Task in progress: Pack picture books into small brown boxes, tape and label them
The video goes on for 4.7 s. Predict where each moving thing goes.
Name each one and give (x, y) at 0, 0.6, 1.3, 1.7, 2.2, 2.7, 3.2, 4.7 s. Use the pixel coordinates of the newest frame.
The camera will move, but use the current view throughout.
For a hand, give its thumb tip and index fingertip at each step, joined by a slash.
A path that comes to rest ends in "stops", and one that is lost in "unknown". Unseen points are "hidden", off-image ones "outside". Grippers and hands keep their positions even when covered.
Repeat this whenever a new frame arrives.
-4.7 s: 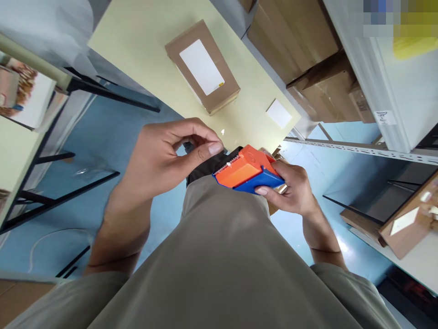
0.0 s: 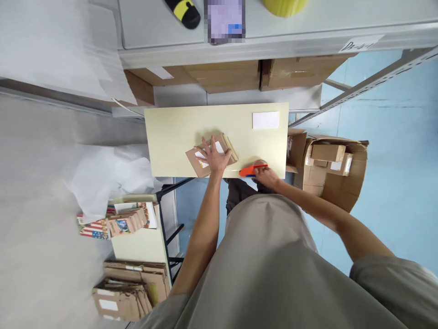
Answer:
small brown cardboard box: (211, 154) (209, 159) (207, 160) (202, 155) (194, 146) (188, 138) (148, 142) (148, 142)
orange and blue tape dispenser: (253, 170) (242, 166) (254, 154) (259, 148) (231, 149) (227, 137) (195, 114) outside
left hand: (228, 152)/(212, 136) (230, 167)/(223, 148) (230, 172)/(232, 158) (220, 174)/(226, 163) (207, 168)/(217, 158) (198, 161)/(207, 155) (172, 135)/(166, 114) (71, 35)/(66, 14)
right hand: (255, 176)/(256, 169) (246, 172)/(244, 166) (258, 161)/(258, 153) (259, 156)/(258, 146) (225, 154)/(232, 152) (213, 141)/(222, 141) (186, 133)/(193, 126) (103, 95)/(106, 90)

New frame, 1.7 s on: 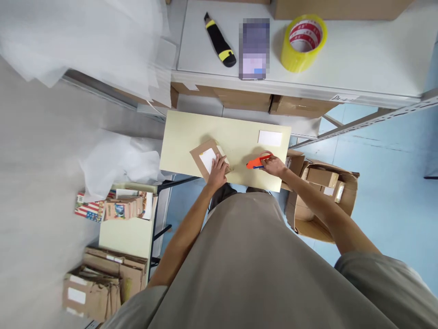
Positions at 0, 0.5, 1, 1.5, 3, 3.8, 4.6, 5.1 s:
small brown cardboard box: (209, 159) (204, 150) (201, 142) (172, 139) (172, 139) (198, 143) (210, 150) (216, 154)
orange and blue tape dispenser: (259, 162) (236, 158) (234, 147) (215, 124) (197, 45) stops
left hand: (222, 178)/(229, 169) (212, 171)/(222, 163) (205, 163)/(214, 159) (193, 137)/(194, 121) (142, 58)/(142, 44) (193, 152)/(190, 149) (210, 167)/(208, 173) (207, 133)/(203, 137)
right hand: (259, 168)/(260, 160) (230, 161)/(236, 161) (222, 148)/(229, 150) (205, 137)/(211, 133) (155, 101)/(157, 97) (220, 162)/(217, 164) (227, 166)/(231, 159) (240, 146)/(237, 153)

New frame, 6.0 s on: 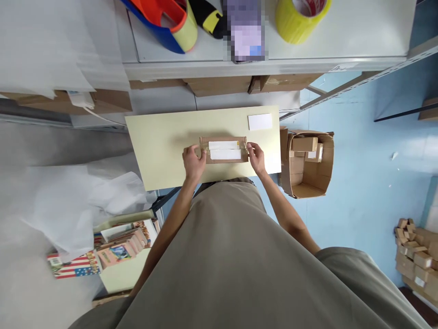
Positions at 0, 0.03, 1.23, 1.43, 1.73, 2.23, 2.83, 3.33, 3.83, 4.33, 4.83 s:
small brown cardboard box: (224, 150) (223, 150) (221, 154) (220, 156) (217, 155) (214, 154) (208, 155) (209, 153) (213, 153) (210, 152) (210, 152)
left hand: (203, 150)/(200, 146) (205, 150)/(203, 145) (228, 153)/(229, 154) (228, 155)/(229, 155) (227, 156)/(226, 156) (208, 152)/(192, 148) (192, 155)/(185, 163) (194, 171)/(194, 163) (195, 172)/(200, 164) (195, 160)/(189, 149) (247, 135)/(247, 132)
right hand: (248, 143)/(245, 145) (248, 144)/(245, 146) (245, 151)/(241, 149) (240, 152)/(240, 149) (231, 155)/(237, 149) (231, 153)/(232, 149) (227, 155)/(227, 150) (227, 167)/(230, 158) (233, 168)/(233, 160) (258, 146)/(256, 145) (272, 126)/(270, 126)

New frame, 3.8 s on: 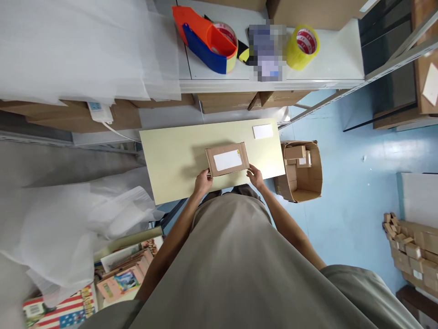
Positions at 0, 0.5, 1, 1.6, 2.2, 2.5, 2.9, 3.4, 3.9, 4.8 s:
white adhesive label: (263, 131) (263, 131) (263, 131) (261, 129) (263, 128) (268, 125) (276, 123) (282, 122) (280, 123) (294, 133)
left hand: (211, 179)/(214, 171) (213, 165)/(207, 155) (254, 142)/(253, 140) (255, 138)/(253, 135) (257, 131)/(257, 133) (266, 126)/(265, 130) (276, 126)/(276, 126) (265, 134)/(268, 128) (267, 131)/(269, 128) (268, 137)/(268, 130)
right hand: (246, 171)/(244, 164) (266, 150)/(262, 150) (273, 133)/(270, 134) (270, 129)/(268, 133) (271, 128)/(270, 133) (268, 135)/(269, 126) (275, 126)/(273, 122) (286, 119)/(285, 129) (284, 120)/(283, 129) (301, 131)/(297, 140)

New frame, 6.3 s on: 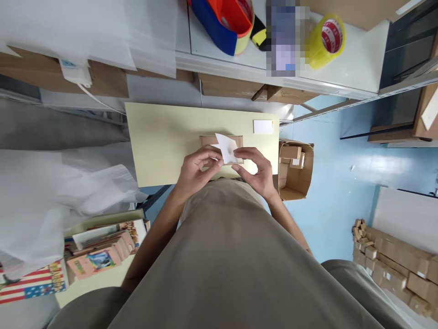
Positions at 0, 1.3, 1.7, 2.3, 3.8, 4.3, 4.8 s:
white adhesive label: (229, 149) (197, 158) (209, 157) (291, 166) (324, 171) (316, 156) (246, 153)
white label backing paper: hidden hidden (177, 131) (246, 156) (268, 147) (268, 147) hidden
right hand: (231, 165)/(231, 156) (202, 163)/(205, 169) (222, 163)/(223, 167) (306, 171)/(299, 175) (330, 172)/(323, 175) (311, 164)/(308, 166) (272, 154)/(269, 155)

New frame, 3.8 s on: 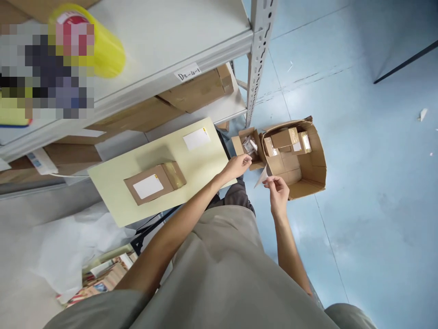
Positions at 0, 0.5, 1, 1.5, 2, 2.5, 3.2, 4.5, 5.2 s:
white adhesive label: (264, 176) (205, 174) (102, 208) (82, 214) (90, 213) (128, 208) (147, 189) stops
left hand: (251, 163)/(252, 162) (193, 181)/(195, 181) (72, 221)/(95, 216) (46, 225)/(70, 219) (63, 223)/(85, 218) (114, 216)/(127, 215) (135, 197)/(139, 197) (138, 194)/(143, 195) (139, 194)/(144, 194)
right hand: (268, 177)/(267, 181) (194, 190)/(197, 192) (116, 204)/(133, 199) (100, 216)/(117, 213) (100, 216)/(121, 213) (133, 208)/(148, 207) (159, 186)/(165, 188) (163, 189)/(167, 190) (142, 188)/(153, 184)

